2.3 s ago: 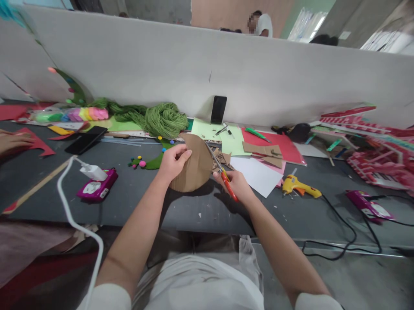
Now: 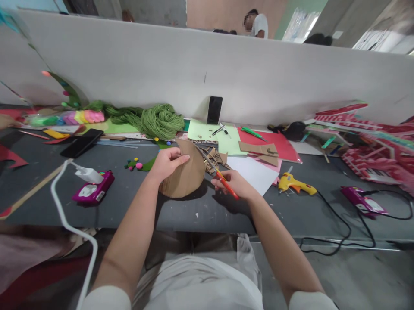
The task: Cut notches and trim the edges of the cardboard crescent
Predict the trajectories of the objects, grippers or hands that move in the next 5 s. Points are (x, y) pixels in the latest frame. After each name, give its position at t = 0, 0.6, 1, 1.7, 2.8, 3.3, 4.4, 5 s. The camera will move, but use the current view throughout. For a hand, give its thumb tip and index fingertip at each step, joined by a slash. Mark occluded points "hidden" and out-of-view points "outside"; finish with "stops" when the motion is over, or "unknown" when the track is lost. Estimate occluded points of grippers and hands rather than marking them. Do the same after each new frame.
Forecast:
left hand: (190, 158)/(183, 161) (188, 157)/(180, 162) (190, 157)/(179, 163) (190, 157)/(178, 163) (190, 159)/(182, 164) (191, 159)/(180, 165) (191, 161)/(179, 166) (192, 164)/(177, 167)
right hand: (210, 182)/(216, 185) (214, 180)/(218, 181) (218, 178)/(219, 177) (216, 175)/(219, 178) (214, 177)/(224, 180) (216, 178)/(223, 182) (214, 180)/(227, 184) (211, 179)/(225, 185)

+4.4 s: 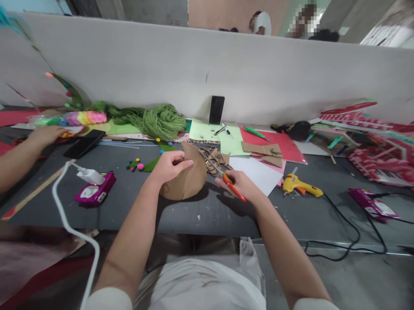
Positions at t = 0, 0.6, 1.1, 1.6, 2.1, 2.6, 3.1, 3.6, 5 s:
left hand: (193, 162)/(181, 168) (194, 165)/(179, 169) (192, 163)/(181, 168) (192, 163)/(181, 168) (194, 166)/(183, 170) (195, 167)/(181, 171) (195, 168)/(179, 170) (194, 170)/(178, 171) (195, 171)/(180, 172)
right hand: (216, 181)/(230, 186) (214, 181)/(228, 187) (215, 178)/(229, 183) (230, 177)/(232, 191) (220, 183)/(231, 191) (213, 182)/(229, 187) (212, 183)/(232, 188) stops

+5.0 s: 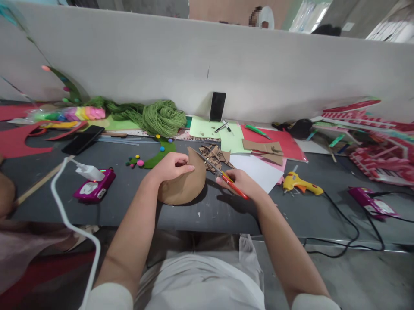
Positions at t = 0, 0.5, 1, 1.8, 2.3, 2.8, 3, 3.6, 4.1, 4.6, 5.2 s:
brown cardboard crescent: (188, 180) (188, 181) (189, 183) (190, 191) (190, 191) (190, 191) (191, 190) (190, 190) (192, 189) (205, 159) (194, 138)
red and yellow handled scissors: (224, 177) (224, 178) (224, 177) (228, 178) (228, 178) (228, 179) (229, 179) (229, 178) (230, 165) (241, 163) (235, 163)
left hand: (195, 168)/(181, 169) (196, 169)/(181, 170) (199, 172)/(184, 173) (200, 181)/(187, 179) (201, 182)/(188, 180) (202, 181)/(189, 180) (202, 181)/(188, 179) (201, 179)/(189, 178) (204, 179)/(190, 178) (191, 148)/(176, 133) (202, 150)/(202, 152)
right hand: (215, 182)/(230, 185) (214, 182)/(231, 186) (213, 182)/(232, 185) (221, 187)/(236, 188) (221, 186)/(237, 188) (220, 185)/(238, 188) (220, 186)/(238, 188) (219, 186)/(238, 186) (218, 168)/(224, 177) (226, 158)/(230, 163) (221, 161)/(223, 172)

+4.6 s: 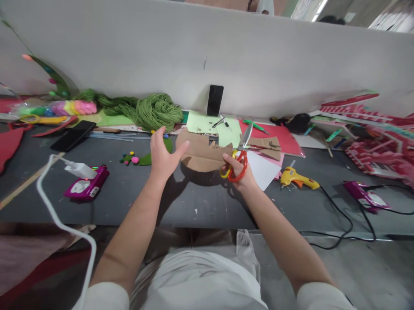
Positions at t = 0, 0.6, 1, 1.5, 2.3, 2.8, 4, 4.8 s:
brown cardboard crescent: (202, 155) (190, 133) (158, 117) (158, 118) (162, 121) (164, 121) stops
red and yellow handled scissors: (239, 158) (232, 159) (226, 160) (219, 165) stops
left hand: (187, 144)/(171, 128) (199, 146)/(198, 148) (172, 136)/(172, 138) (169, 138)/(168, 141) (172, 139)/(170, 144) (173, 140)/(170, 145) (175, 141)/(171, 150) (176, 140)/(171, 153)
right hand: (223, 154)/(228, 159) (217, 157)/(220, 168) (215, 165)/(227, 175) (210, 169)/(220, 178) stops

